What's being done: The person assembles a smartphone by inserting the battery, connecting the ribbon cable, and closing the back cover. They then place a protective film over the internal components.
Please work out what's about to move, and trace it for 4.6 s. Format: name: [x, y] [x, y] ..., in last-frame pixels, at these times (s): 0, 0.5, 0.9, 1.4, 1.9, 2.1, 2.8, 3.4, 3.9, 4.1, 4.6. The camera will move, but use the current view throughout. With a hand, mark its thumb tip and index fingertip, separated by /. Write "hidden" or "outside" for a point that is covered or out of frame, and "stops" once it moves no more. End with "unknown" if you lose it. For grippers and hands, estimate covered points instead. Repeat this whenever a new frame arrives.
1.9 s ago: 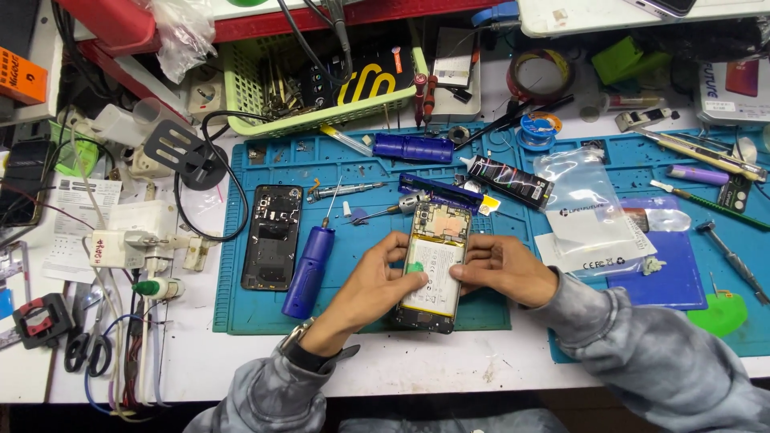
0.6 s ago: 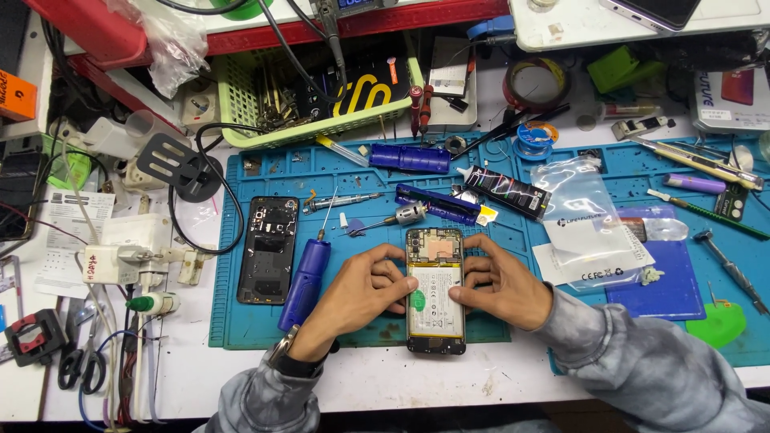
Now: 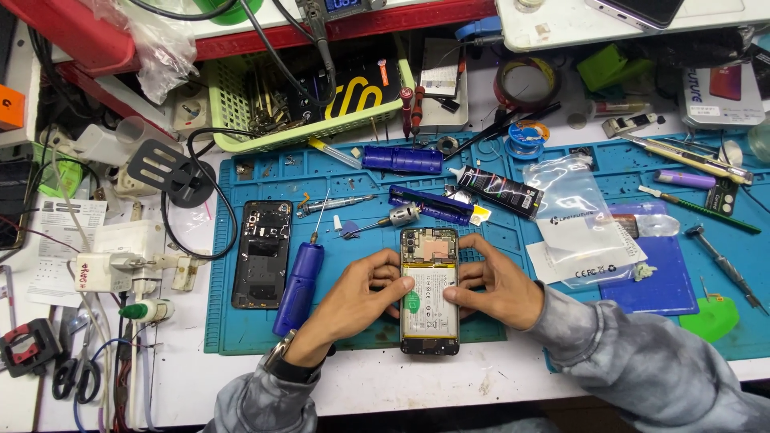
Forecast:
opened smartphone with white battery: [430, 290] [428, 289] [427, 290] [428, 289] [428, 287] [427, 287] [414, 268] [408, 272] [430, 296] [428, 295] [425, 293]
clear plastic bag: [576, 223] [576, 223] [576, 223] [576, 223] [572, 219] [571, 219] [579, 198] [453, 285] [454, 285] [449, 285] [437, 285]
left hand: [412, 280]/[412, 273] [413, 281]/[411, 273] [411, 278]/[413, 273] [409, 278]/[409, 274] [408, 276]/[410, 271] [408, 276]/[410, 271] [392, 261]/[395, 258] [386, 254]/[395, 244] [411, 283]/[406, 262] [409, 283]/[403, 260] [405, 278]/[396, 257]
right hand: [445, 295]/[447, 248] [445, 295]/[449, 247] [470, 267]/[465, 239] [573, 204]/[612, 150] [582, 200]/[600, 184] [586, 197]/[601, 182] [610, 167]/[623, 156] [469, 273]/[464, 247] [482, 287]/[484, 291] [480, 294]/[476, 294] [467, 299]/[464, 297]

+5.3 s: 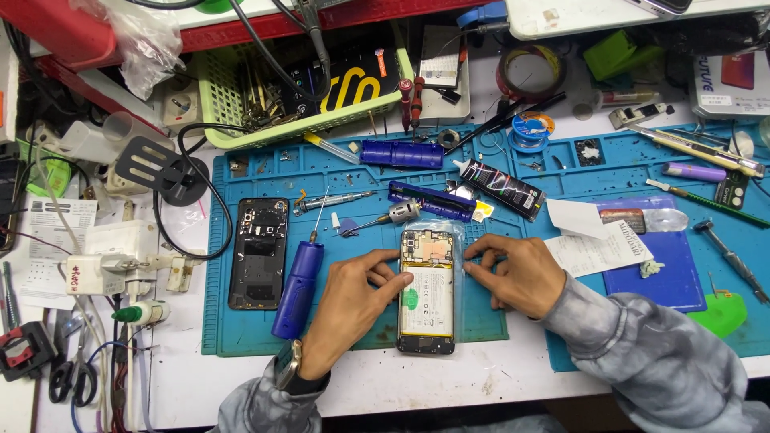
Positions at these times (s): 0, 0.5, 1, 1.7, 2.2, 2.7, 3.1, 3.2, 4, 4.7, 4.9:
blue rotary tool with needle tip: [298, 287] [298, 287] [298, 287] [298, 287] [298, 287] [298, 287] [300, 280] [295, 281] [195, 290] [192, 302] [192, 302]
black phone back cover: [257, 254] [257, 254] [257, 254] [257, 254] [257, 254] [257, 254] [257, 254] [257, 254] [257, 254] [290, 278] [302, 286]
left hand: [406, 277]/[399, 254] [413, 277]/[403, 251] [413, 350]/[421, 261] [404, 319]/[409, 280] [253, 269]/[241, 249] [243, 279]/[222, 270] [313, 285]/[286, 272] [308, 288]/[285, 275] [271, 279]/[226, 260] [318, 298]/[256, 264] [330, 303]/[267, 268]
right hand: [470, 266]/[467, 258] [466, 265]/[469, 253] [464, 274]/[468, 254] [446, 349]/[427, 297] [434, 347]/[414, 299] [406, 334]/[388, 312] [408, 326]/[394, 308] stops

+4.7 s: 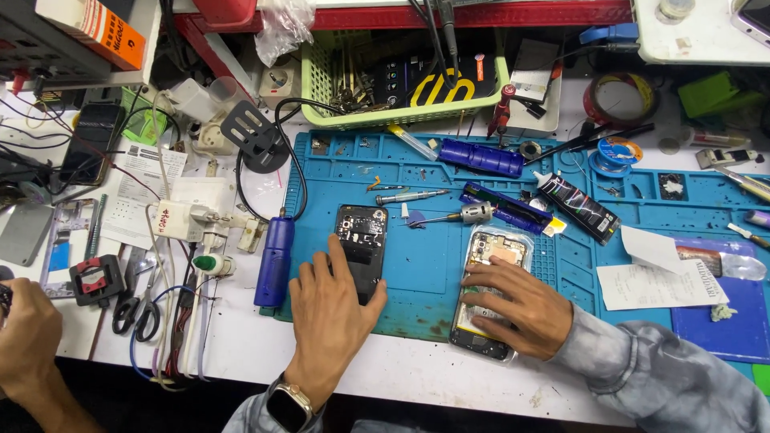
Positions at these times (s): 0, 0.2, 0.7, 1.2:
black phone back cover: [357, 257] [368, 267] stops
left hand: [382, 281]/[331, 237] [392, 288]/[340, 243] [364, 250]/[366, 222] [358, 237]/[363, 228]

